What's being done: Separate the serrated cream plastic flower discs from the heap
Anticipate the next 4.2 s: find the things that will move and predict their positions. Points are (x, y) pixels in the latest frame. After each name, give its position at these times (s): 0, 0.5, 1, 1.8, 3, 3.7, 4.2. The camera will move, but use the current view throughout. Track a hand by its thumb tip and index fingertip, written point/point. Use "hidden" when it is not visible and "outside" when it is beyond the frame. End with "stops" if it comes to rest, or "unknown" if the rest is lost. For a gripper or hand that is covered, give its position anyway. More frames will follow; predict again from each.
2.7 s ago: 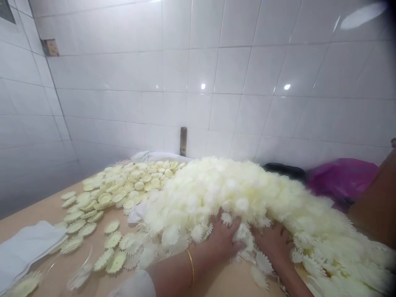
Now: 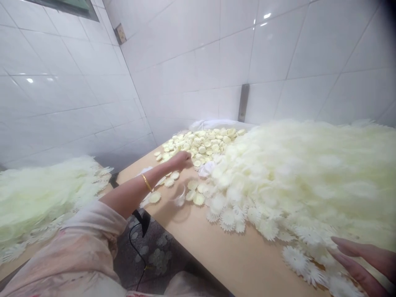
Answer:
cream serrated flower disc stack: (189, 158) (277, 243) (288, 255) (292, 252) (283, 250) (284, 251) (286, 262)
left hand: (195, 164)/(192, 165) (275, 227)/(263, 239) (288, 232)/(285, 257) (291, 251)/(296, 260) (281, 252)/(284, 255) (286, 249)/(294, 263) (283, 260)/(290, 266)

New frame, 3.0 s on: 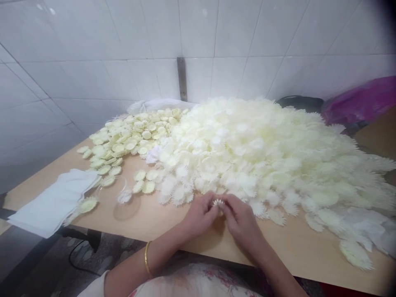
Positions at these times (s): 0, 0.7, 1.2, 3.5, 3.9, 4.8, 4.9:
cream serrated flower disc stack: (138, 187) (138, 187) (138, 187) (143, 198) (137, 224) (207, 210) (212, 207)
left hand: (217, 207)/(219, 208) (219, 203)/(225, 210) (219, 211)/(223, 213) (150, 204)/(155, 201) (148, 211)/(151, 207) (212, 215)/(207, 217) (208, 218)/(208, 220)
right hand: (222, 204)/(217, 204) (224, 205)/(222, 204) (226, 213)/(222, 218) (225, 219)/(223, 216) (227, 220)/(221, 213) (221, 228)/(207, 215) (220, 228)/(207, 218)

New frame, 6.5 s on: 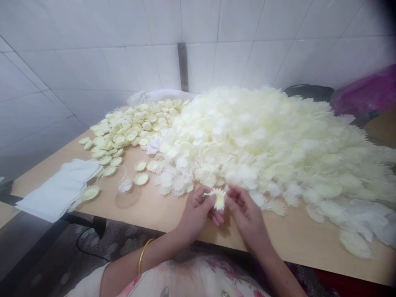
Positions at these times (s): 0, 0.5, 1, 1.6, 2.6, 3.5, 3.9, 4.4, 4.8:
cream serrated flower disc stack: (218, 198) (222, 211) (220, 215) hidden (226, 214) (225, 208) (225, 208) (225, 208) hidden
cream serrated flower disc stack: (141, 179) (141, 179) (141, 179) (141, 179) (141, 179) (143, 182) (210, 217) (211, 214) (216, 216)
left hand: (218, 195)/(216, 196) (220, 205)/(219, 209) (216, 211)/(216, 214) (211, 221)/(215, 223) (210, 229)/(217, 219) (143, 191)/(147, 196) (206, 209)/(200, 213) (210, 215)/(206, 218) (204, 224)/(209, 227)
right hand: (227, 199)/(223, 192) (225, 209)/(224, 219) (228, 212)/(224, 221) (229, 218)/(222, 226) (231, 223)/(229, 221) (234, 219)/(233, 209) (236, 227)/(227, 211) (221, 230)/(208, 218) (225, 218)/(217, 207)

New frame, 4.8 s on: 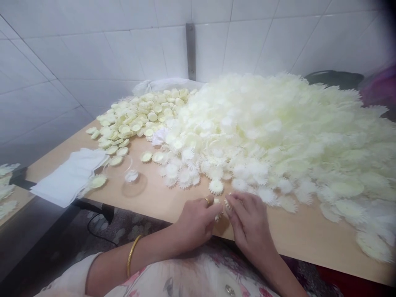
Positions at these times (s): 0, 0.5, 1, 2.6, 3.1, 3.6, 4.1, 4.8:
cream serrated flower disc stack: (222, 210) (219, 210) (218, 209) (193, 196) stops
cream serrated flower disc stack: (158, 157) (158, 157) (158, 157) (154, 151) (159, 145) (218, 203) (257, 209) (242, 205)
left hand: (209, 217)/(215, 220) (206, 218)/(211, 226) (209, 214)/(215, 215) (157, 164)/(162, 156) (162, 149)/(163, 146) (219, 195)/(218, 203) (225, 211)/(235, 208) (228, 222)/(242, 214)
right hand: (231, 212)/(223, 200) (227, 213)/(224, 215) (226, 210)/(221, 204) (227, 214)/(226, 210) (231, 212)/(226, 207) (227, 217)/(214, 209) (259, 209)/(257, 215) (258, 215)/(245, 204)

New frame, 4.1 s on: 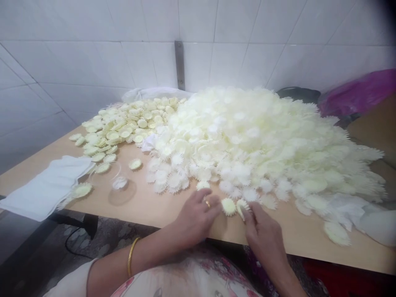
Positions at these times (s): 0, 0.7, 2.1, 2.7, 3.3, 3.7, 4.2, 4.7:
cream serrated flower disc stack: (243, 209) (229, 206) (228, 223) (228, 221) (226, 220) (227, 223) (234, 230) (233, 218)
left hand: (214, 213)/(223, 210) (217, 223)/(229, 215) (219, 219)/(225, 220) (215, 224)/(221, 229) (220, 235)/(220, 240) (217, 238)/(224, 237) (228, 223)/(227, 227) (225, 217)/(224, 216)
right hand: (244, 209)/(243, 215) (244, 214)/(232, 205) (232, 217)/(228, 204) (235, 221)/(230, 229) (239, 232)/(227, 229) (242, 246)/(228, 230) (240, 224)/(237, 211) (235, 214)/(229, 215)

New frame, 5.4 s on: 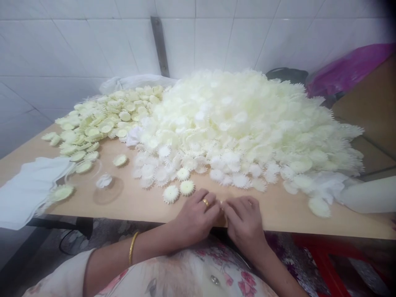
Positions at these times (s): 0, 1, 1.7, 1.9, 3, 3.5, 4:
cream serrated flower disc stack: (187, 187) (187, 187) (194, 185) (191, 185) (197, 178) stops
cream serrated flower disc stack: (171, 194) hidden hidden hidden (191, 191) (185, 191) (185, 191)
cream serrated flower disc stack: (223, 210) (217, 201) (203, 183) hidden hidden (206, 188) (206, 188)
left hand: (214, 212)/(216, 213) (180, 207)/(187, 198) (184, 192)/(190, 187) (181, 190)/(187, 188) (188, 186)/(195, 180) (145, 173)/(153, 171) (131, 166)/(135, 162)
right hand: (230, 211)/(220, 209) (220, 208)/(222, 209) (207, 186)/(203, 189) (208, 185)/(204, 184) (199, 176)/(197, 169) (206, 189)/(205, 185) (215, 192)/(210, 188)

